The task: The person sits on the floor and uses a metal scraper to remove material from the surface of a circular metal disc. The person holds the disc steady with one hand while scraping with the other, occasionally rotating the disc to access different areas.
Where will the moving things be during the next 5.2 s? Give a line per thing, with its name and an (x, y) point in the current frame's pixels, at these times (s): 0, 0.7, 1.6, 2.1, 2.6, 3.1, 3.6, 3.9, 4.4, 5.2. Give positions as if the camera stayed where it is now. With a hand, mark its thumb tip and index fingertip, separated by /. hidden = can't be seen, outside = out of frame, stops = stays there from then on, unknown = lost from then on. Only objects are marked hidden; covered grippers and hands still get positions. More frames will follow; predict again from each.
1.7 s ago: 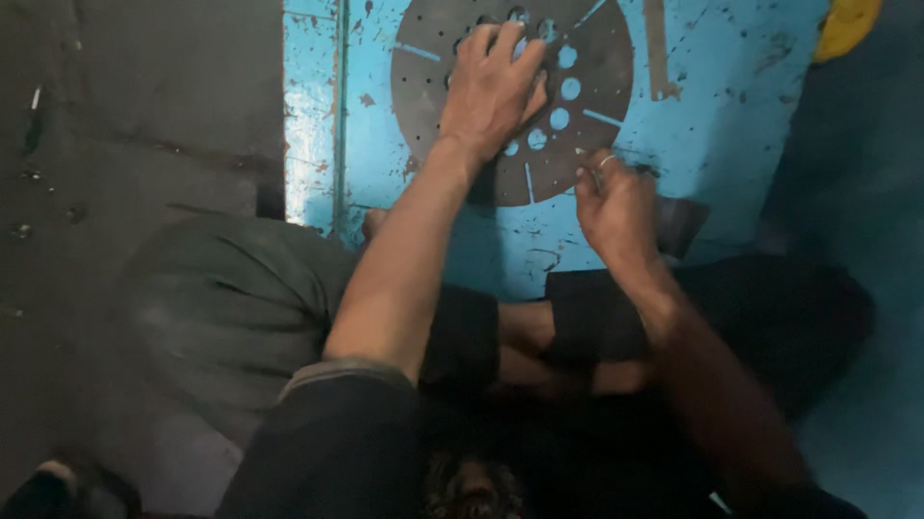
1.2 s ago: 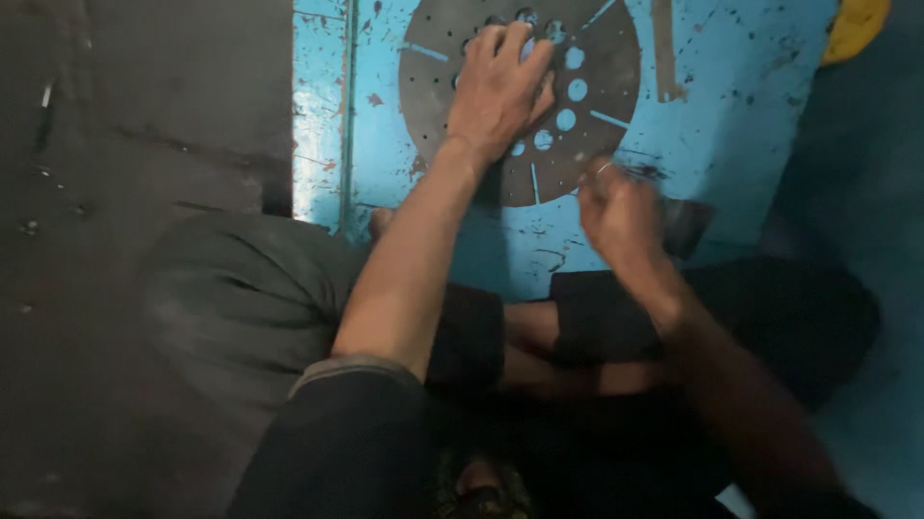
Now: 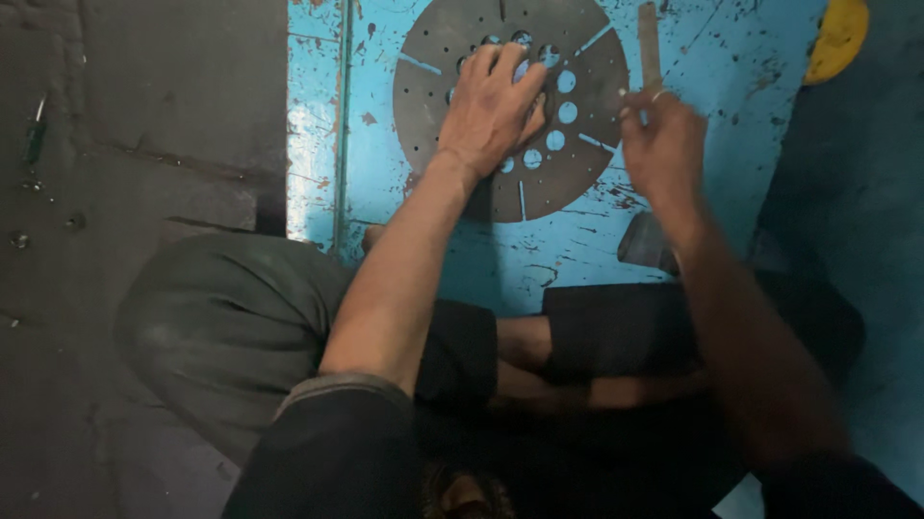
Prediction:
perforated circular metal disc: (511, 102) (513, 104) (498, 99) (498, 93) (496, 95) (489, 96) stops
green-handled scraper blade: (632, 112) (664, 223) (581, 198) (574, 198) (574, 197) (579, 185) (582, 190) (581, 192) (579, 196) (588, 183)
crumpled blue cloth: hidden hidden (503, 61) (508, 53) (572, 84) stops
left hand: (540, 101)/(540, 75) (542, 112)/(546, 81) (525, 88)/(525, 58) (524, 87)/(526, 63) (566, 106)/(593, 69) (563, 105)/(580, 62) stops
right hand: (626, 116)/(628, 103) (652, 172)/(651, 159) (581, 212)/(586, 198) (575, 217)/(580, 209) (576, 212)/(581, 202) (586, 204)/(585, 186) (595, 206)/(588, 186) (592, 202)/(590, 186) (593, 207)/(586, 184) (600, 201)/(596, 186)

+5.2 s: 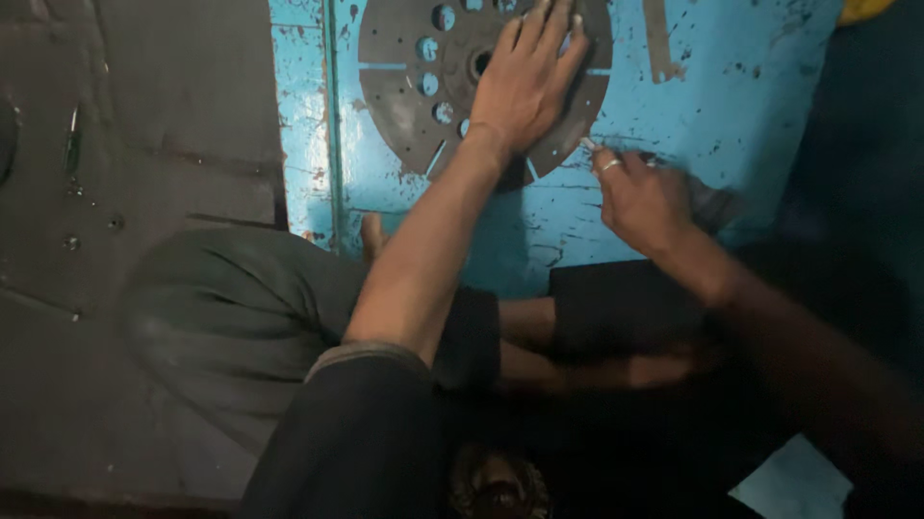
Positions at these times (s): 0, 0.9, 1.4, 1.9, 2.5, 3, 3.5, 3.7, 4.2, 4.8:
green-handled scraper blade: (593, 150) (606, 139) (594, 157) (580, 171) (598, 144) (594, 149) (585, 150) (581, 159) (581, 154) (595, 134)

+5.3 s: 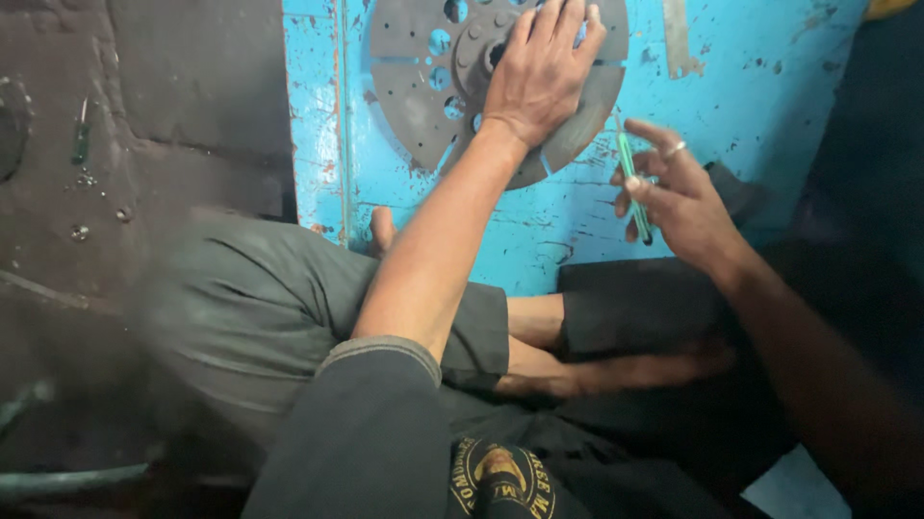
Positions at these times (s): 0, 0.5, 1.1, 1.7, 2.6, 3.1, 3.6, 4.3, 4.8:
green-handled scraper blade: (631, 180) (621, 156) (610, 144) (601, 138) hidden hidden hidden hidden hidden
left hand: (580, 45)/(591, 7) (576, 46)/(590, 4) (575, 49)/(591, 3) (576, 51)/(592, 10) (583, 46)/(593, 13) (601, 55)/(600, 36) (574, 24)/(563, 13) (568, 32)/(570, 9) (567, 31)/(565, 12)
right hand: (631, 184)/(630, 131) (627, 178)/(625, 130) (616, 153)/(606, 119) (607, 160)/(600, 113) (606, 169)/(593, 119) (600, 172)/(594, 121) (599, 168)/(598, 115) (596, 163)/(592, 115) (588, 167)/(585, 120)

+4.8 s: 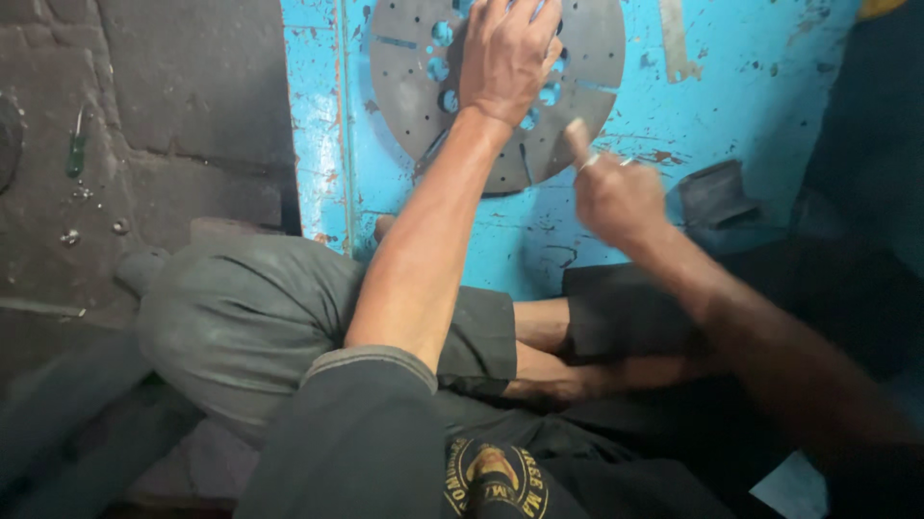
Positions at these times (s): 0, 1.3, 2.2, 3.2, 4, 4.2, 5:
right hand: (581, 167)/(577, 121) (578, 173)/(575, 125) (557, 192)/(556, 143) (583, 188)/(575, 140) (591, 193)/(580, 148) (592, 195)/(581, 146) (596, 188)/(587, 140)

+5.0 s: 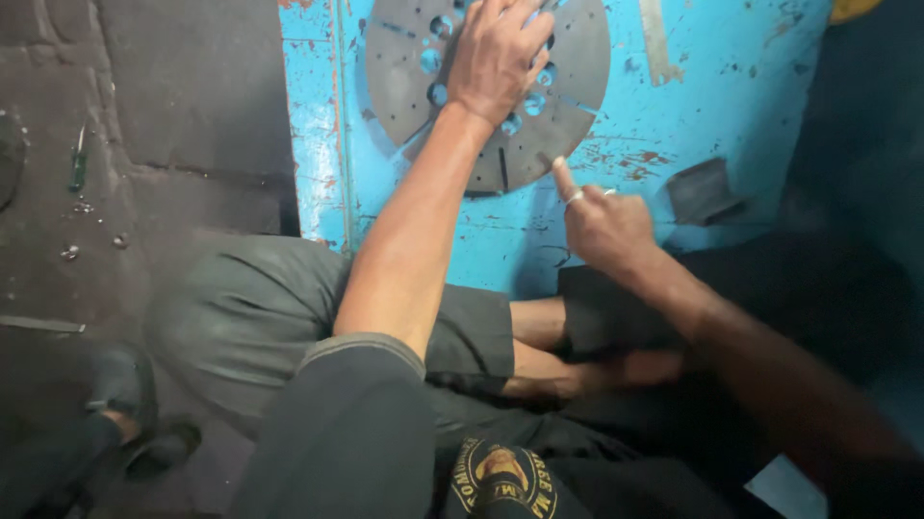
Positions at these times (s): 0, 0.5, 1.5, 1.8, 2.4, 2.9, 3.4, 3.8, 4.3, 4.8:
perforated circular metal disc: (487, 71) (489, 72) (488, 74) (493, 69) (499, 59) (494, 62) (499, 55) (483, 72) (494, 68) (496, 62)
crumpled blue cloth: (531, 19) (533, 24) (529, 22) hidden hidden hidden hidden (526, 15) (551, 34) (508, 133)
left hand: (546, 46)/(543, 30) (548, 47)/(546, 30) (544, 47)/(542, 31) (544, 46)/(543, 29) (549, 43)/(545, 29) (543, 47)/(538, 32) (547, 43)/(542, 30) (538, 43)/(539, 27) (556, 68)/(579, 23) (528, 147)/(503, 114)
right hand: (587, 196)/(577, 149) (585, 188)/(575, 140) (583, 186)/(569, 136) (581, 176)/(571, 128) (570, 183)/(561, 140) (563, 191)/(554, 140) (584, 189)/(575, 140) (567, 203)/(556, 162) (671, 177)/(677, 133) (675, 172)/(683, 126)

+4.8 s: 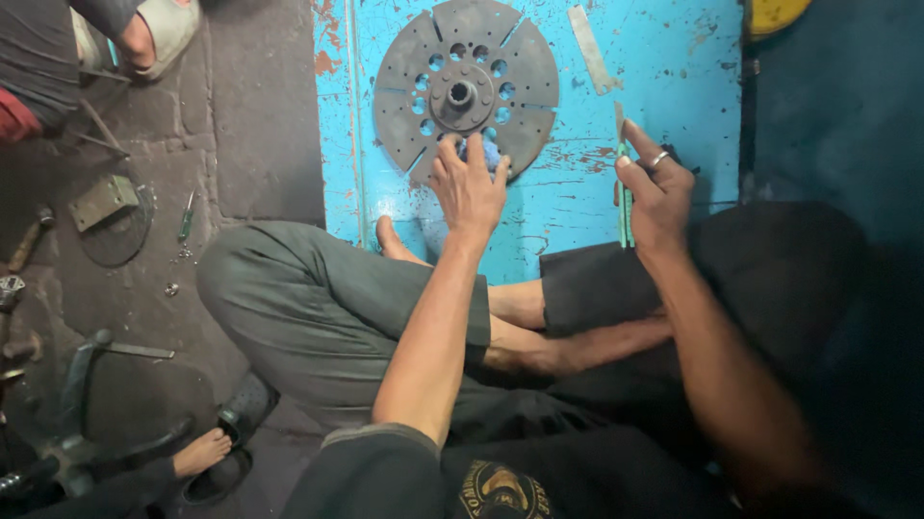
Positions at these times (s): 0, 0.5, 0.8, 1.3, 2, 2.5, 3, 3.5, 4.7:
green-handled scraper blade: (624, 180) (625, 180) (627, 179) (630, 173) (619, 177) (556, 242) (551, 224) (548, 176) (541, 188)
crumpled blue cloth: (482, 151) (498, 132) (569, 184) (595, 199) (537, 185) (534, 175) (481, 138) (427, 93) (473, 71)
left hand: (502, 162)/(475, 136) (510, 147)/(497, 112) (547, 196)/(570, 164) (569, 196)/(607, 157) (544, 180)/(547, 152) (544, 177)/(541, 161) (441, 138)/(465, 120) (437, 91)/(430, 71) (499, 82)/(488, 69)
right hand: (622, 163)/(625, 124) (621, 163)/(623, 124) (621, 159)/(627, 120) (626, 153)/(629, 111) (616, 162)/(619, 115) (542, 214)/(569, 138) (540, 215)/(540, 167) (542, 186)/(535, 148) (539, 191)/(535, 159)

